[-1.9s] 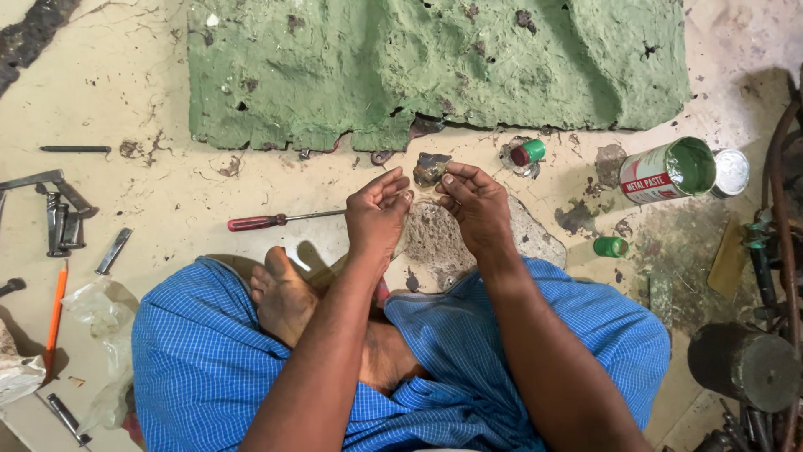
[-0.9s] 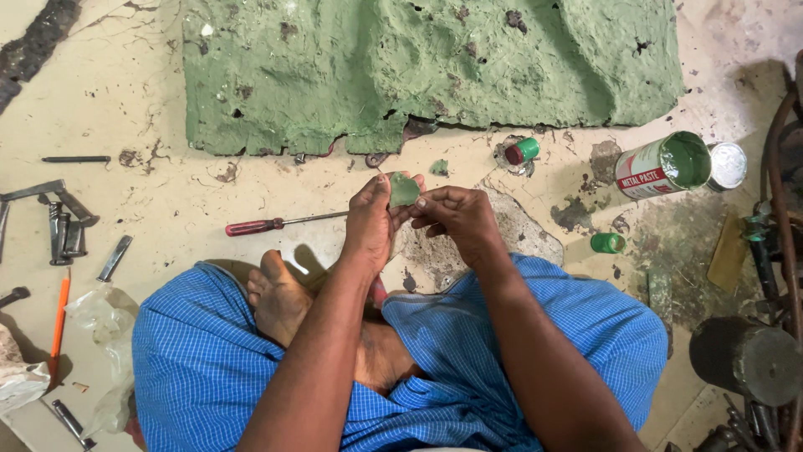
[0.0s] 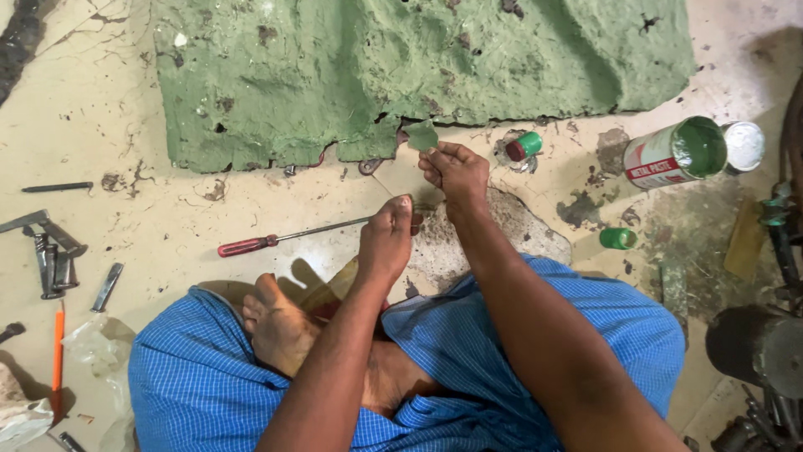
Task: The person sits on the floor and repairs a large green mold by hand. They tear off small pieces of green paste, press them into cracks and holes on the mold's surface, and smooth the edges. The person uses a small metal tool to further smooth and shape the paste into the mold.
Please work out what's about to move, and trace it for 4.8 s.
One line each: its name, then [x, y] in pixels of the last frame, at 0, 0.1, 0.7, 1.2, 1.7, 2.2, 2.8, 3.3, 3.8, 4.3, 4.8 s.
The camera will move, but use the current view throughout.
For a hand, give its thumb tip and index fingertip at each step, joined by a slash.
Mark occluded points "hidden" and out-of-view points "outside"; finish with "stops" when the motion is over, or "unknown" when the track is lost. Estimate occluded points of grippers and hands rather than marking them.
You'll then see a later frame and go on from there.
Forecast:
palm-sized green-coated fragment with a dark underside: [420, 136] [419, 134] [401, 176] [384, 184] [386, 185] [389, 187] [390, 196] [393, 197] [398, 192] [389, 180] [393, 176]
left hand: [406, 200]/[410, 200] [407, 200]/[410, 200] [376, 192]/[373, 177] [379, 198]/[372, 181] [382, 200]/[377, 188] [378, 197]/[374, 187] [371, 200]/[372, 177] [385, 200]/[380, 169] [388, 196]/[386, 184] [382, 193]/[373, 178] [379, 192]/[381, 172]
right hand: [432, 151]/[435, 147] [431, 150]/[434, 146] [418, 169]/[411, 159] [408, 174]/[401, 172] [402, 183]/[394, 173] [407, 188]/[401, 179] [402, 186]/[398, 176] [409, 194]/[402, 189] [405, 190]/[400, 204] [417, 178]/[408, 180] [417, 177]/[409, 176]

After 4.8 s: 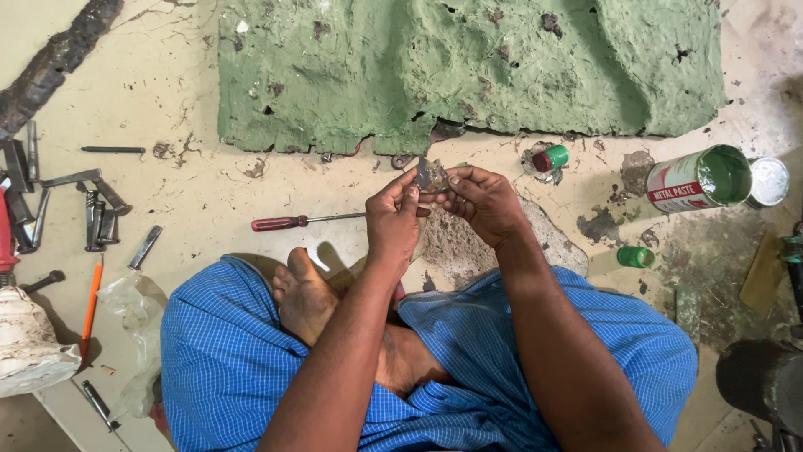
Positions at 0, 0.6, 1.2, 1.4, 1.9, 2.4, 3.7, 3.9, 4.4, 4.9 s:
palm-sized green-coated fragment with a dark underside: [432, 176] [443, 178] [447, 178] [444, 177] [433, 175] [457, 174] [452, 145] [447, 140] [440, 135] [438, 137]
left hand: [417, 189]/[420, 170] [439, 197]/[438, 179] [441, 198]/[442, 184] [437, 193]/[436, 182] [429, 197]/[427, 186] [430, 201]/[431, 189] [227, 216]/[168, 192] [235, 207]/[180, 195] [262, 195]/[175, 182] [264, 195]/[176, 178]
right hand: [455, 179]/[447, 177] [451, 183]/[441, 177] [450, 184]/[438, 172] [447, 188]/[434, 170] [444, 200]/[425, 177] [459, 179]/[451, 174] [462, 152]/[459, 147] [459, 148]/[459, 144] [453, 144]/[452, 138] [452, 146]/[450, 139]

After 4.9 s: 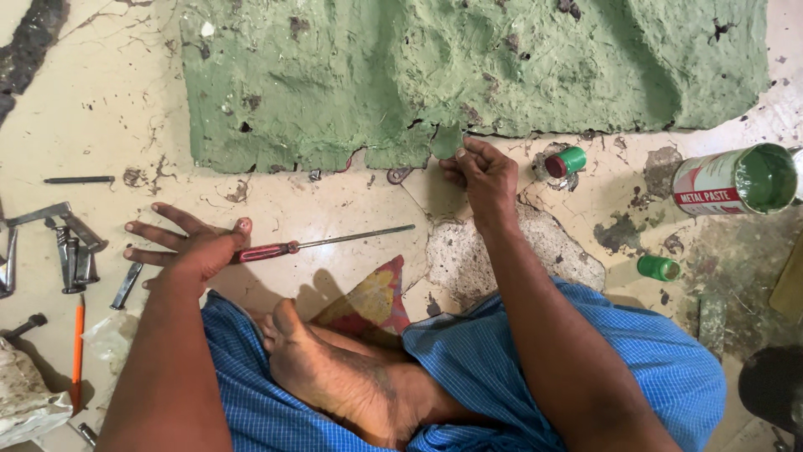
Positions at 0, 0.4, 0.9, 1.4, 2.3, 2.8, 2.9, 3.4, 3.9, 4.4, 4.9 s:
palm-sized green-coated fragment with a dark underside: [445, 141] [447, 140] [446, 151] [453, 158] [460, 149] [462, 145] [464, 146] [456, 146] stops
right hand: [462, 152]/[460, 141] [464, 150]/[462, 138] [462, 156]/[460, 145] [470, 158]/[459, 146] [466, 163]/[474, 140] [472, 152]/[486, 138] [472, 151]/[484, 140] [461, 155]/[472, 149] stops

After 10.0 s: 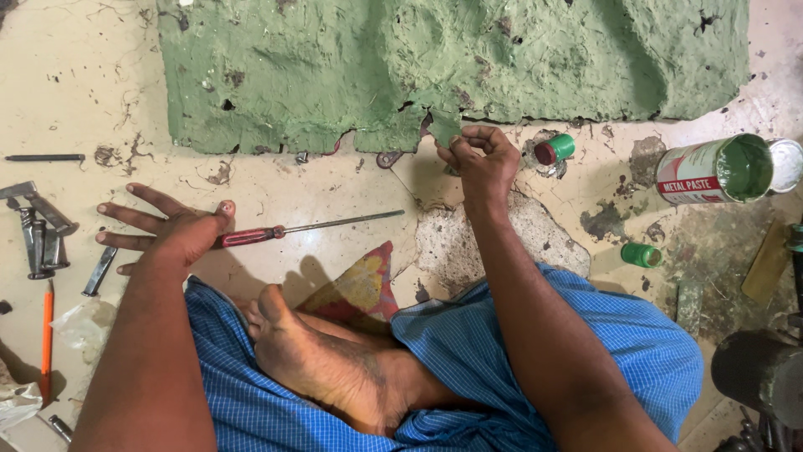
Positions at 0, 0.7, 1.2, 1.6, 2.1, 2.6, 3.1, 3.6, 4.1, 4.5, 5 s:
right hand: [458, 138]/[463, 132] [458, 137]/[463, 132] [458, 137]/[462, 131] [457, 136]/[462, 132] [456, 136]/[463, 131] [457, 136]/[462, 132] [461, 136]/[462, 133] [483, 132]/[468, 131] stops

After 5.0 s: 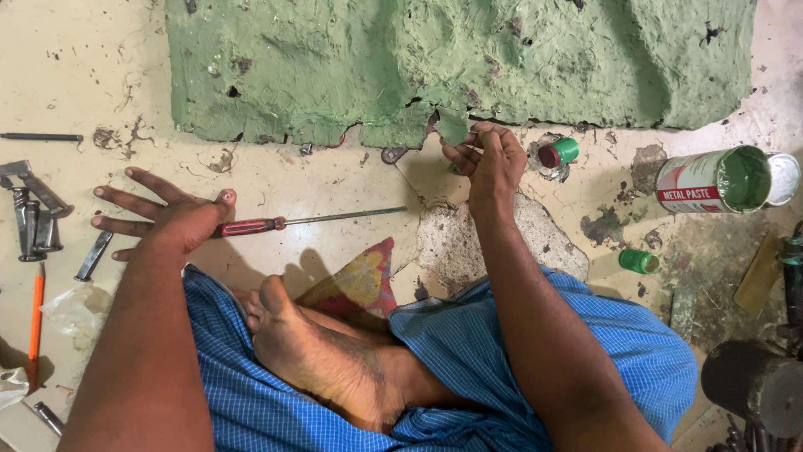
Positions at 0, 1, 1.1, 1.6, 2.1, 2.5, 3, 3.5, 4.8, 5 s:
right hand: [488, 130]/[476, 130] [486, 128]/[476, 130] [486, 129]/[476, 129] [486, 130]/[476, 129] [486, 129]/[476, 130] [485, 129]/[476, 129] [484, 129]/[475, 130] [480, 129]/[473, 131] [461, 150]/[472, 131] [460, 146]/[466, 129]

